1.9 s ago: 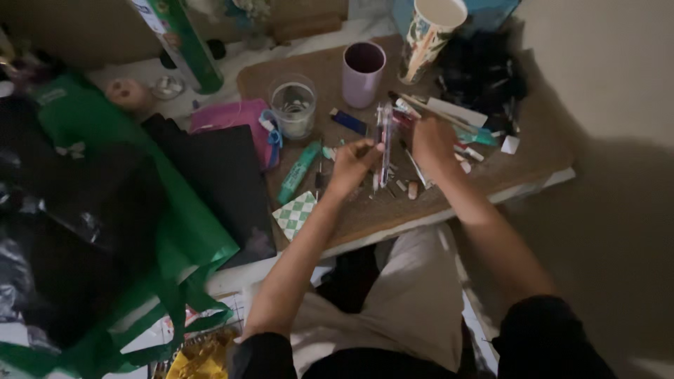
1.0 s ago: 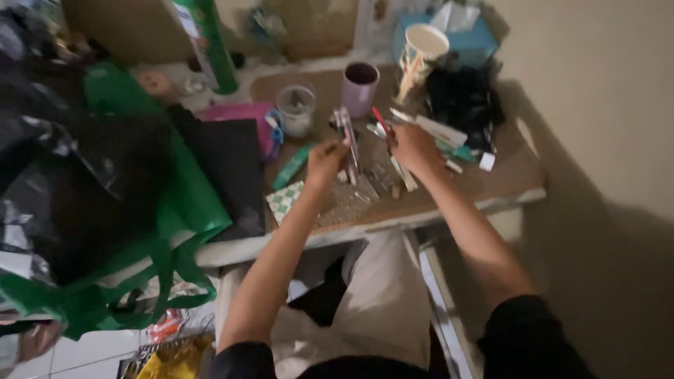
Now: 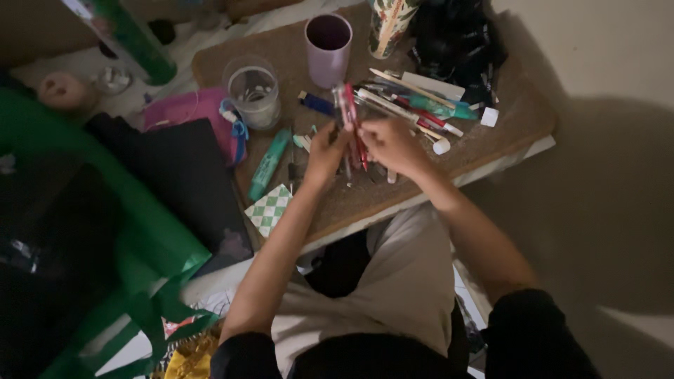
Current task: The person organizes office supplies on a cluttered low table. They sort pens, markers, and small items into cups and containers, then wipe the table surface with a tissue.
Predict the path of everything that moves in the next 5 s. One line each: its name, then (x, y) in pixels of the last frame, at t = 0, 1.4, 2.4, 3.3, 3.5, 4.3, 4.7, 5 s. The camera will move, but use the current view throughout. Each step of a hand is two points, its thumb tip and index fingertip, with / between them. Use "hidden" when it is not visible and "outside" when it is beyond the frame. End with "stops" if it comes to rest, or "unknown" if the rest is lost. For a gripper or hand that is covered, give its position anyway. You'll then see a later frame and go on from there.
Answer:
bundle of assorted pens: (347, 128) (328, 128) (333, 129) (329, 126) (330, 129) (334, 129) (326, 129) (324, 136)
red pen: (355, 121) (338, 125) (333, 117) (328, 119) (330, 122) (332, 119) (326, 118) hidden
pen with pale green cap: hidden (358, 117) (339, 111) (331, 111) (334, 114) (336, 110) (313, 114) (309, 113)
wooden pencil: hidden (395, 104) (395, 104) (385, 92) (372, 122) (341, 114) (321, 111) (323, 109)
white marker: (384, 103) (384, 103) (384, 103) (384, 103) (384, 103) (384, 103) (385, 94) (343, 129)
left hand: (351, 125)/(352, 133) (339, 129)/(346, 130) (342, 127)/(339, 133) (343, 132)/(342, 124) (346, 135)/(341, 125) (348, 130)/(341, 142) (340, 126)/(336, 139) (326, 122)/(336, 131)
right hand: (360, 133)/(353, 134) (367, 134)/(369, 137) (421, 113)/(420, 107) (401, 110)/(402, 110) (376, 127)/(373, 124) (408, 104)/(406, 96) (404, 118)/(405, 110) (363, 150)/(363, 150)

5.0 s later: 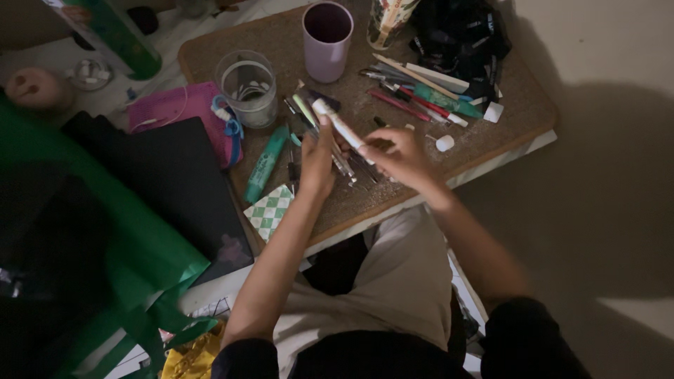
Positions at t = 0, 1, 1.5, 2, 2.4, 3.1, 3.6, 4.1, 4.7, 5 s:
bundle of assorted pens: (321, 135) (326, 131) (329, 127) (327, 127) (329, 127) (336, 121) (322, 123) stops
wooden pencil: (320, 107) (327, 102) (327, 100) (329, 99) (334, 100) (340, 86) (329, 89) stops
white marker: (343, 131) (331, 138) (332, 137) (330, 139) (332, 139) (342, 136) (331, 139) stops
pink pen: (399, 105) (388, 100) (342, 117) (332, 121) (334, 123) (345, 116) (338, 116) stops
black pen: (398, 94) (398, 94) (398, 94) (398, 94) (398, 90) (351, 112) (342, 107) stops
bunch of pens, pencils and brushes: (419, 83) (419, 83) (419, 83) (419, 83) (419, 83) (419, 83) (419, 79) (413, 74) (409, 71) (405, 76)
teal highlighter: (449, 102) (449, 102) (449, 102) (449, 102) (449, 102) (449, 102) (438, 93) (428, 84) (425, 79) (428, 76)
left hand: (323, 120)/(333, 129) (341, 129)/(339, 126) (340, 126)/(341, 122) (343, 135)/(337, 128) (344, 140)/(339, 130) (355, 134)/(347, 126) (347, 131)/(340, 131) stops
right hand: (362, 150)/(362, 149) (408, 116)/(408, 106) (350, 135)/(348, 133) (392, 112)/(389, 108) (418, 108)/(419, 101) (357, 137)/(350, 130) (426, 97)/(433, 71) (423, 100)/(430, 76) (420, 91)/(424, 75) (424, 91)/(422, 81)

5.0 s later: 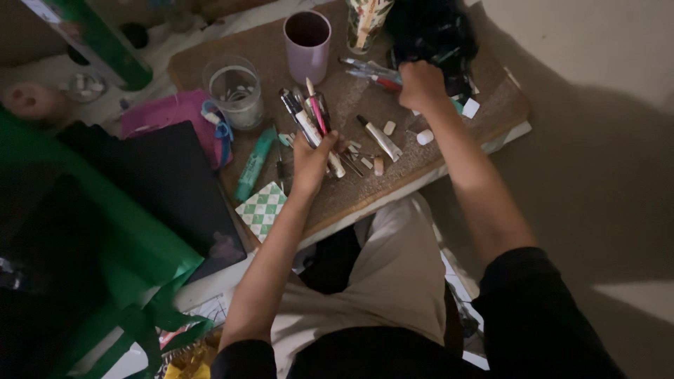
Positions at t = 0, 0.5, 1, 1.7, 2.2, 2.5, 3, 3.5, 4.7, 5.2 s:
bundle of assorted pens: (312, 126) (312, 126) (316, 122) (338, 111) (333, 127) stops
white marker: (317, 139) (315, 140) (321, 132) (334, 126) (347, 121) stops
bunch of pens, pencils and brushes: (385, 76) (388, 53) (364, 98) (367, 114) stops
teal highlighter: (403, 71) (405, 61) (394, 126) (367, 144) (367, 144) (367, 144) (367, 144) (359, 142) (398, 111) (405, 105)
small square eraser: (471, 107) (471, 107) (471, 107) (463, 117) (458, 123) (467, 116) (462, 108) stops
left hand: (333, 134)/(326, 132) (333, 133)/(328, 130) (337, 131)/(332, 129) (360, 130)/(323, 94) (347, 169)/(335, 139) (349, 183)/(339, 158) (359, 207)/(355, 175) (350, 183)/(354, 161) (328, 187)/(323, 165) (312, 182)/(312, 167)
right hand: (408, 91)/(405, 81) (411, 70)/(412, 50) (373, 119)/(372, 100) (409, 86)/(403, 81) (451, 97)/(452, 86) (456, 119)/(459, 109) (406, 133)/(405, 116) (374, 163)/(362, 146) (409, 106)/(410, 107) (393, 139)/(394, 130)

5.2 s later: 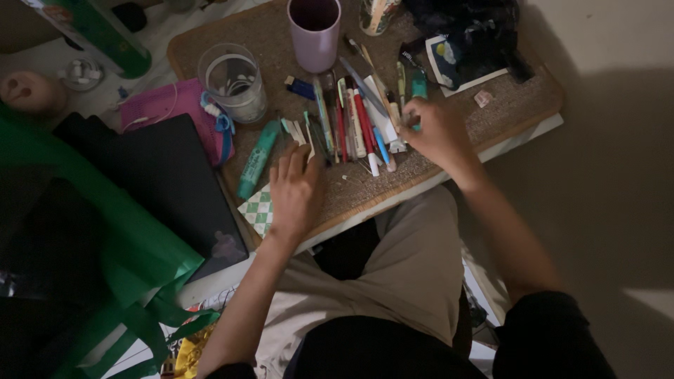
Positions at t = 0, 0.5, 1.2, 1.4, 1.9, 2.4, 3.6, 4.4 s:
pen with pale green cap: (401, 91) (394, 91) (328, 86) (325, 84) (326, 83) (327, 93) (312, 79) (315, 85)
left hand: (315, 172)/(315, 156) (330, 169)/(326, 156) (342, 119)/(338, 104) (340, 118)/(335, 103) (337, 116)/(334, 104) (336, 118)/(333, 106) (328, 107)/(330, 107) (325, 110)/(328, 111)
right hand: (403, 127)/(405, 118) (405, 135)/(408, 120) (387, 90)/(397, 91) (408, 87)/(407, 90) (383, 112)/(389, 107) (363, 137)/(373, 139) (354, 120)/(355, 122) (336, 114)/(335, 115)

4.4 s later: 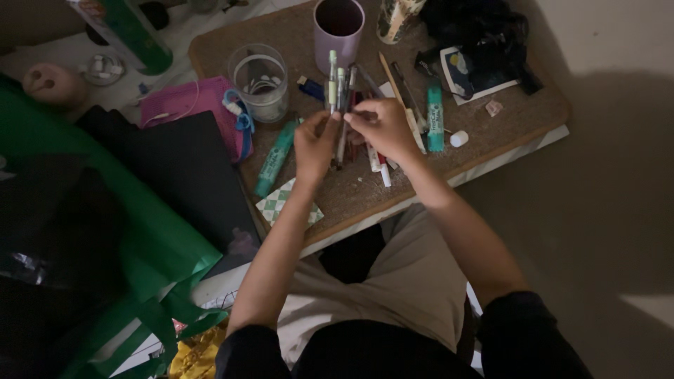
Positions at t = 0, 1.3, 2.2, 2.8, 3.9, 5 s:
pen with pale green cap: (333, 88) (307, 82) (307, 79) (307, 82) (329, 92) hidden
bundle of green and black pens: (339, 105) (313, 94) (312, 91) (325, 97) (343, 103) (335, 123)
left hand: (338, 114)/(340, 115) (321, 111)/(326, 108) (323, 112)/(328, 108) (341, 119)/(340, 115) (350, 130)/(350, 121) (352, 140)/(341, 99)
right hand: (348, 118)/(347, 119) (371, 128)/(370, 128) (338, 128)/(361, 120) (350, 122)/(348, 125) (355, 125)/(350, 119) (327, 157)/(334, 117)

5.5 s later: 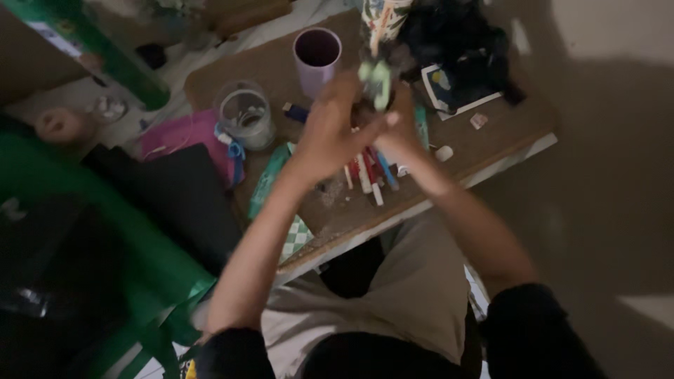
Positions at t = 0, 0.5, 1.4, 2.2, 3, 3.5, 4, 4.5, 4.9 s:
floral paper cup: (384, 23) (400, 1) (463, 43) (494, 148) (441, 148) stops
bundle of green and black pens: (376, 84) outside (447, 49) (489, 133) (441, 131) stops
translucent purple pen: hidden hidden hidden (316, 143) (316, 143) (316, 143) (316, 143) (318, 130) (375, 131)
left hand: (388, 116)/(372, 85) outside (439, 90)/(440, 40) (372, 212)/(365, 177) (347, 233)/(338, 208) (338, 232)/(328, 214) (331, 164)/(312, 160) (322, 156)/(310, 154) (360, 165)/(354, 155)
right hand: (353, 106)/(358, 85) outside (419, 117)/(447, 28) (480, 186)/(495, 113) (439, 176)/(466, 107) (451, 178)/(514, 108) (449, 183)/(452, 178) (451, 168)/(452, 163) (426, 156)/(431, 123)

